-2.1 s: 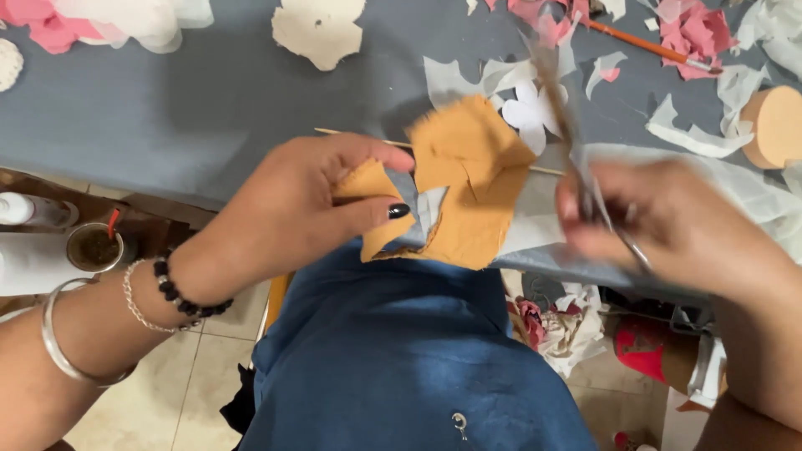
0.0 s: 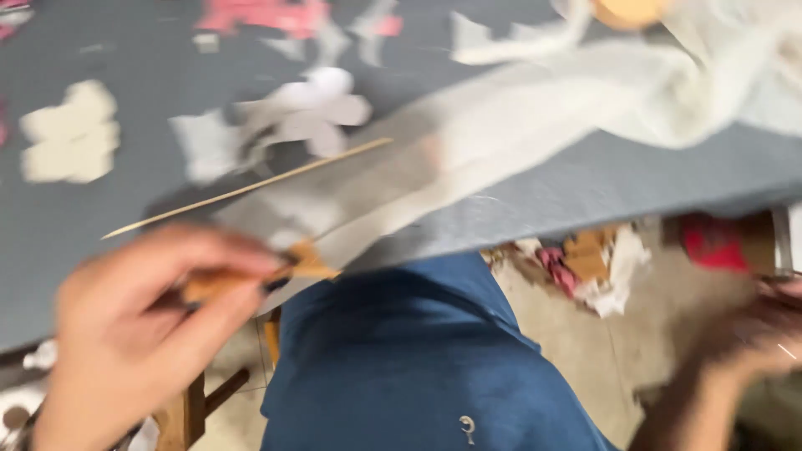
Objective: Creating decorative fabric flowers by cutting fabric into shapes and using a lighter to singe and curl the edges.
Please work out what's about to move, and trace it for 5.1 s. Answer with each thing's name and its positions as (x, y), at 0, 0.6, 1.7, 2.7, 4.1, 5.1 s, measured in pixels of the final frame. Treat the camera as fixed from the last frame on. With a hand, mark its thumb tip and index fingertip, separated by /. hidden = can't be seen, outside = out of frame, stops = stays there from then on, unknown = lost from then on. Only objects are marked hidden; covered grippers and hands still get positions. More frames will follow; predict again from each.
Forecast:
metal scissors: (783, 288) outside outside outside outside outside
small orange fabric piece: (251, 273) outside outside outside outside outside
left hand: (258, 283)/(267, 267) (203, 1)/outside outside outside outside outside
right hand: (748, 286)/(752, 284) outside (277, 20)/(275, 6) (206, 127)/(262, 113) (240, 119)/(289, 111) (226, 140)/(282, 116)

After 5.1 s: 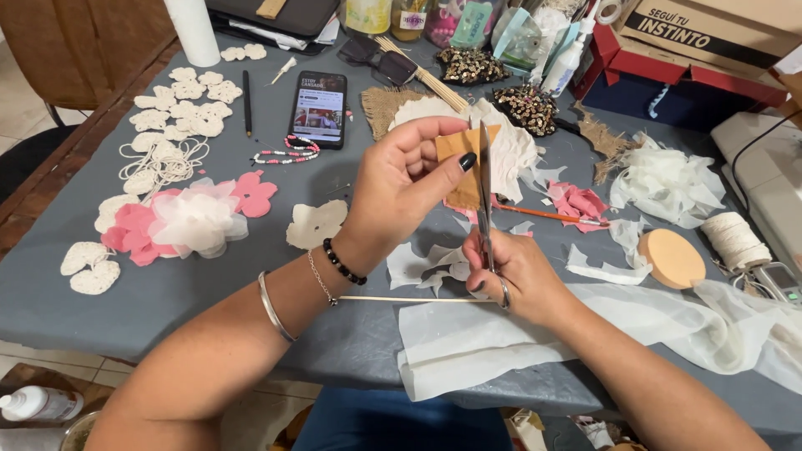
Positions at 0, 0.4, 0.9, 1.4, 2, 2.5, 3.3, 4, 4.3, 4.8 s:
metal scissors: (484, 200) (483, 200) (488, 200) (485, 202) (503, 207) (482, 260) (493, 257) stops
small orange fabric piece: (461, 165) (459, 168) (464, 180) (457, 190) (420, 144) (419, 180) (479, 266) (446, 274) stops
cream fabric flower cutout: (316, 224) (316, 224) (316, 224) (316, 224) (316, 224) (316, 224) (327, 230) (480, 260) (511, 214) (423, 172)
left hand: (461, 161)/(464, 127) (461, 161)/(460, 136) (470, 172)/(468, 150) (461, 161)/(467, 162) (418, 107)/(420, 100) (446, 149)/(453, 150) (329, 226)/(288, 220) (466, 244)/(477, 207) (490, 204)/(499, 193) (415, 171)/(413, 178)
right hand: (466, 272)/(480, 269) (465, 268)/(487, 269) (468, 284)/(477, 269) (466, 287)/(478, 269) (500, 272)/(514, 261) (530, 269)/(502, 253) (497, 256)/(482, 248) (488, 252)/(484, 238) (566, 188)/(567, 186) (523, 170)/(533, 150)

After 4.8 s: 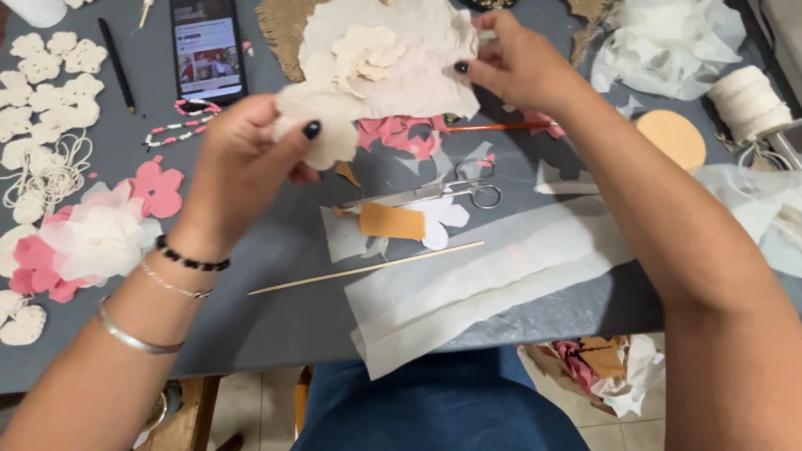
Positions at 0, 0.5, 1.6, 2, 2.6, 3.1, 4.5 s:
cream fabric flower cutout: (318, 123) (316, 138) (338, 155) (352, 231) (399, 347) (356, 289) outside
green lighter: hidden hidden (512, 87) (575, 97) (523, 278) (532, 327) outside
left hand: (312, 122)/(315, 129) (303, 136)/(318, 144) (340, 177)/(320, 139) (316, 218)/(339, 214) (356, 346)/(383, 326) (349, 279)/(326, 245) outside
right hand: (471, 67)/(482, 34) (472, 105)/(454, 99) (525, 90)/(495, 75) (514, 114)/(533, 107) (464, 283)/(470, 273) (529, 292)/(510, 261) outside/(321, 436)

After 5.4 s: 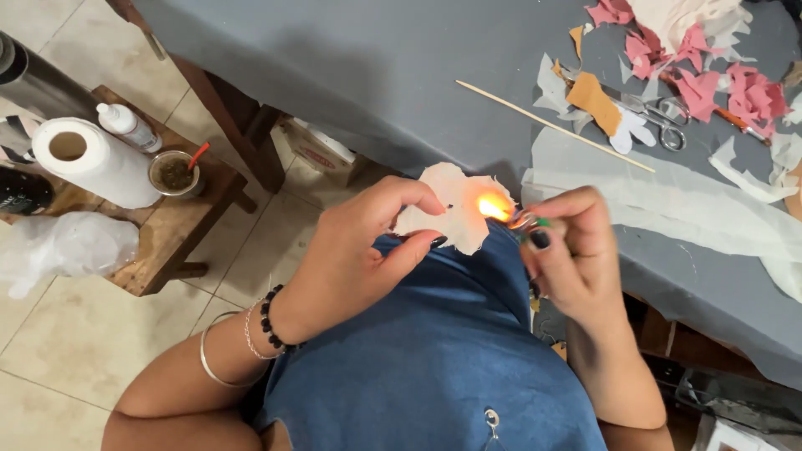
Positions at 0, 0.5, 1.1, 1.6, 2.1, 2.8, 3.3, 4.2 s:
cream fabric flower cutout: (451, 207) (478, 217) (496, 223) (521, 183) (500, 156) (502, 148) (509, 161) (552, 167)
green lighter: (531, 228) (686, 221) (611, 236) (604, 219) (585, 229) (547, 228) (677, 224) (610, 221)
left hand: (431, 233)/(434, 214) (441, 241)/(462, 224) (458, 244)/(487, 223) (514, 232)/(497, 111) (495, 168)/(491, 138) (497, 166)/(495, 141) (501, 174)/(497, 146) (503, 204)/(512, 172)
right hand: (537, 234)/(534, 219) (605, 203)/(611, 195) (561, 221)/(565, 219) (553, 211)/(562, 213) (603, 238)/(592, 183) (554, 229)/(560, 211) (617, 209)/(615, 214) (562, 206)/(564, 217)

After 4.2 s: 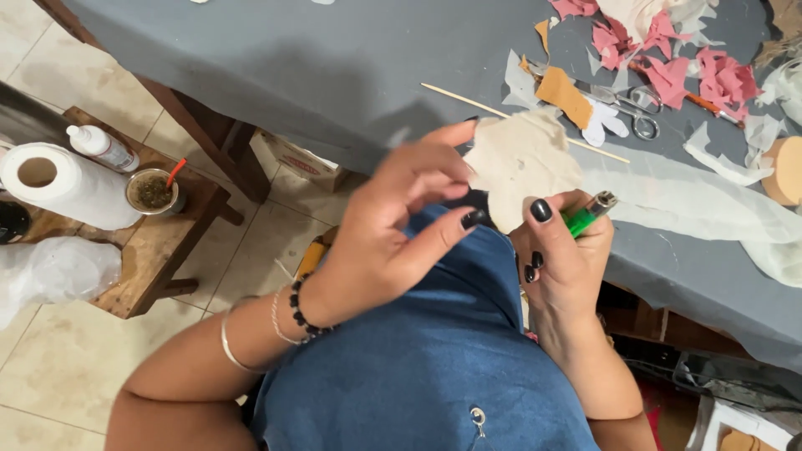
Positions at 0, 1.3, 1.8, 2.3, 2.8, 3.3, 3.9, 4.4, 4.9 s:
cream fabric flower cutout: (520, 167) (475, 157) (485, 163) (494, 164) (521, 217) (501, 183) (490, 145) (504, 155) (522, 182)
green lighter: (584, 217) (521, 229) (524, 231) (604, 242) (597, 265) (570, 243) (518, 251) (508, 241) (597, 256)
left hand: (470, 208)/(476, 176) (436, 185)/(474, 161) (430, 186)/(481, 171) (441, 191)/(490, 174) (468, 241)/(516, 222) (458, 209)/(498, 183) (438, 171)/(490, 153) (449, 174)/(506, 162) (481, 228)/(521, 195)
right hand: (535, 204)/(539, 215) (533, 232)/(521, 202) (529, 238)/(528, 222) (612, 278)/(581, 193) (576, 283)/(576, 238) (536, 241)/(525, 237) (531, 234)/(516, 222) (516, 235)/(510, 231) (571, 266)/(573, 233)

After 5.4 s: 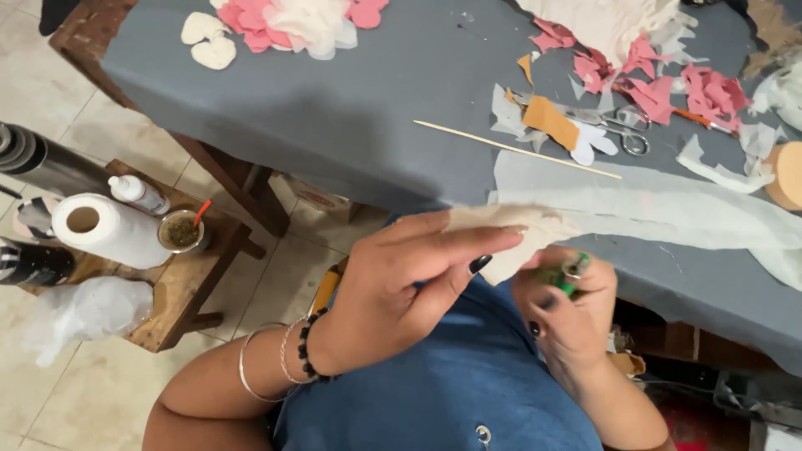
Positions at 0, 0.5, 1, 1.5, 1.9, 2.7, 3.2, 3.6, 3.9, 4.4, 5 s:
cream fabric flower cutout: (511, 236) (491, 216) (543, 201) (512, 238) (539, 216) (503, 173) (495, 170) (486, 191) (484, 196) (486, 200) (510, 215)
green lighter: (561, 277) (615, 272) (622, 241) (578, 253) (603, 233) (585, 238) (575, 250) (564, 260) (537, 278) (547, 248) (496, 271)
left hand: (467, 255)/(510, 240) (456, 245)/(487, 219) (433, 193)/(459, 161) (484, 223)/(497, 227) (475, 218)/(502, 194) (463, 181)/(468, 182) (458, 202)/(476, 177) (432, 273)/(456, 203) (427, 209)/(460, 199) (432, 211)/(464, 202) (447, 188)/(475, 197)
right hand: (539, 289)/(530, 275) (590, 263)/(574, 270) (574, 217)/(580, 221) (533, 237)/(541, 227) (558, 222)/(568, 231) (602, 226)/(594, 183) (599, 236)/(586, 190) (577, 254)/(568, 227) (563, 259)/(560, 243) (558, 257)/(556, 240) (527, 254)/(522, 240)

